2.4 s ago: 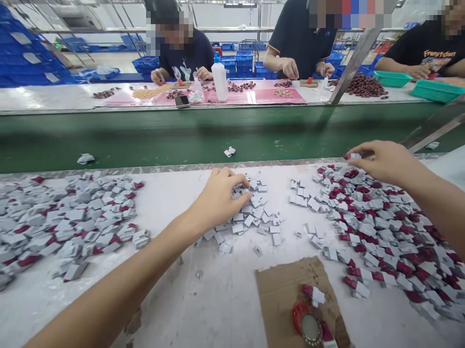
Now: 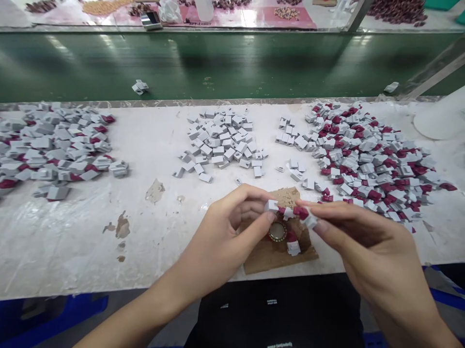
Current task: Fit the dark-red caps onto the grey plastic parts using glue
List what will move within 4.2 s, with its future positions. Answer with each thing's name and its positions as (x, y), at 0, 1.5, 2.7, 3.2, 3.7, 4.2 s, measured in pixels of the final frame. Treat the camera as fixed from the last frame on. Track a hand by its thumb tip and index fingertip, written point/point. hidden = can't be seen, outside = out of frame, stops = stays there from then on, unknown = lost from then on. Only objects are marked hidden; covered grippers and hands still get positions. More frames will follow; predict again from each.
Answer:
grey part with dark-red cap: (305, 217) (238, 79) (151, 46) stops
small grey plastic piece: (272, 206) hidden (146, 50) stops
grey part with dark-red cap: hidden hidden (308, 226) (296, 259) (297, 238) (343, 207)
small grey plastic piece: hidden hidden hidden (222, 178) (235, 216) (288, 193)
left hand: (278, 213)/(278, 208) (237, 82)/(232, 87) (249, 195)/(259, 184) (225, 179)/(228, 173) (233, 217)/(246, 213) (294, 207)/(296, 194)
right hand: (310, 223)/(309, 214) (337, 90)/(339, 89) (307, 235)/(305, 230) (303, 254)/(292, 249) (299, 243)/(289, 243) (327, 209)/(331, 204)

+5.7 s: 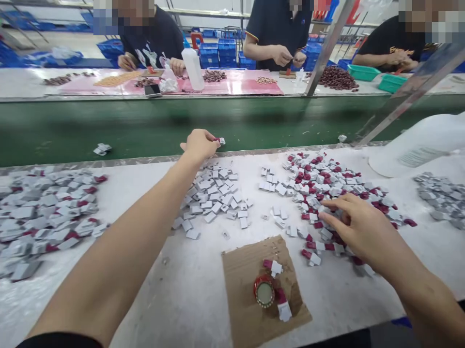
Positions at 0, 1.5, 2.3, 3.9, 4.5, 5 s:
grey part with dark-red cap: (220, 141) (94, 156) stops
grey part with dark-red cap: (322, 209) (268, 339) (287, 327) (200, 143) (178, 162) (178, 162)
small grey plastic piece: hidden (225, 294) (262, 336) hidden (173, 165) (173, 165)
grey part with dark-red cap: (342, 138) (342, 138) (342, 138) (261, 144) (293, 286) (291, 301)
left hand: (217, 149)/(216, 145) (247, 246)/(246, 242) (288, 277)/(282, 262) (211, 149)/(205, 143) (228, 206)/(229, 198) (240, 214)/(239, 208)
right hand: (317, 209)/(316, 206) (287, 310)/(279, 302) (306, 271)/(301, 259) (263, 149)/(258, 145) (298, 296)/(293, 286) (301, 311)/(294, 304)

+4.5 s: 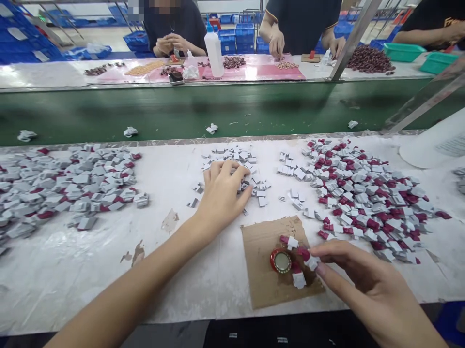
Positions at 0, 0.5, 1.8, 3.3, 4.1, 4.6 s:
grey part with dark-red cap: (309, 258) (312, 274) (314, 243) (340, 240) (280, 190) (223, 126)
small grey plastic piece: hidden (255, 187) (261, 228) (296, 229) (270, 191) hidden
grey part with dark-red cap: (352, 124) (352, 124) (352, 124) (352, 124) (352, 124) (249, 124)
left hand: (248, 183)/(249, 176) (261, 190)/(260, 184) (269, 229)/(275, 227) (311, 240)/(306, 230) (276, 192)/(273, 188) (223, 132)/(220, 126)
right hand: (315, 263)/(310, 255) (318, 276)/(311, 269) (314, 244)/(308, 236) (330, 238)/(328, 233) (283, 188)/(275, 181) (245, 130)/(244, 125)

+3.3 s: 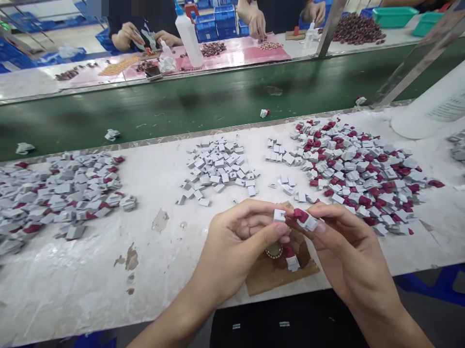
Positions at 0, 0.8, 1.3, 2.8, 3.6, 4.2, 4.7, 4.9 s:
grey part with dark-red cap: (306, 219) (253, 175) (203, 117) (56, 126) stops
small grey plastic piece: (279, 215) (250, 178) hidden (52, 129) stops
grey part with dark-red cap: (264, 113) (264, 113) (229, 111) (269, 254) (287, 216) (272, 199) (218, 110) (213, 111)
small grey plastic piece: hidden hidden hidden (239, 226) (273, 214) (268, 202) (218, 158) (201, 144)
grey part with dark-red cap: (360, 101) (360, 101) (360, 101) (360, 101) (360, 101) (360, 101) (244, 114) (252, 121)
left hand: (294, 224)/(289, 214) (259, 179)/(256, 176) (206, 125)/(202, 119) (241, 229)/(253, 226) (288, 218)/(282, 211) (283, 215)/(286, 212) (219, 119)/(219, 117) (216, 125)/(215, 118)
right hand: (315, 220)/(311, 215) (266, 174)/(258, 168) (229, 120)/(227, 115) (292, 261)/(280, 258) (305, 214)/(301, 208) (289, 213)/(284, 207) (240, 117)/(242, 110) (243, 114)/(238, 113)

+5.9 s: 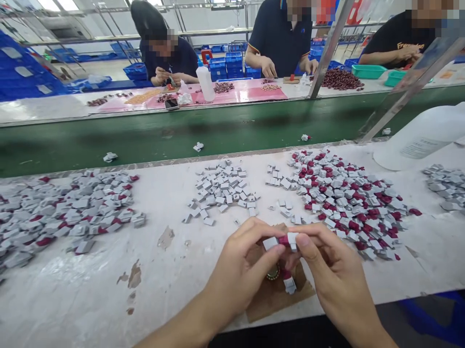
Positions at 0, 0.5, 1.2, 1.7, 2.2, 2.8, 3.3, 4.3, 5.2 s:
grey part with dark-red cap: (288, 241) (279, 262) (278, 267) (284, 257) (289, 234) (277, 231) (227, 145) (118, 160) (118, 160)
small grey plastic piece: (270, 244) (254, 248) (241, 238) (249, 249) (278, 228) (273, 232) (219, 208) (114, 161) (114, 161)
grey part with dark-red cap: (305, 137) (305, 137) (305, 137) (305, 137) (305, 137) (305, 137) (235, 140) (306, 255) (276, 267)
small grey plastic piece: hidden hidden hidden hidden hidden hidden hidden (246, 210) (254, 248)
left hand: (282, 242)/(289, 237) (265, 247)/(265, 243) (248, 239)/(251, 241) (250, 252)/(257, 248) (292, 249)/(284, 225) (287, 246)/(276, 233) (226, 147)/(224, 147) (248, 208)/(247, 211) (251, 252)/(261, 252)
right hand: (295, 233)/(285, 237) (290, 270)/(286, 271) (287, 275)/(283, 279) (293, 263)/(291, 260) (302, 232)/(300, 230) (282, 231)/(282, 232) (230, 143)/(231, 138) (310, 263)/(306, 250) (286, 275)/(277, 274)

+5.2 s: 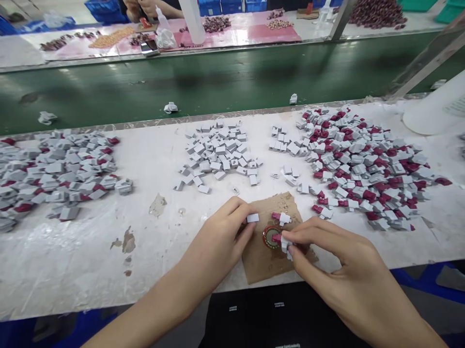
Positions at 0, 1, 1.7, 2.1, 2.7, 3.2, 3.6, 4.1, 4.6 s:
grey part with dark-red cap: (283, 241) (308, 200) (284, 193) (240, 133) (214, 96) (192, 94) stops
small grey plastic piece: (253, 217) (282, 198) (274, 191) (236, 138) (211, 116) (188, 96) stops
grey part with dark-red cap: (294, 99) (294, 99) (294, 99) (294, 99) (259, 100) (308, 221) (286, 245) (282, 243) (311, 206)
small grey plastic piece: hidden hidden hidden hidden hidden (224, 130) (248, 214) (253, 228) (281, 203)
left hand: (249, 221)/(260, 221) (293, 202)/(289, 195) (285, 203)/(289, 198) (245, 142)/(244, 138) (220, 113)/(219, 103) (231, 135)/(231, 133) (252, 214)/(259, 214) (251, 232)/(263, 229) (298, 216)/(290, 202)
right hand: (289, 245)/(279, 244) (311, 203)/(307, 195) (288, 202)/(287, 192) (252, 137)/(246, 128) (258, 110)/(252, 97) (310, 222)/(302, 215) (296, 252)/(284, 244) (292, 249)/(280, 247) (321, 207)/(316, 200)

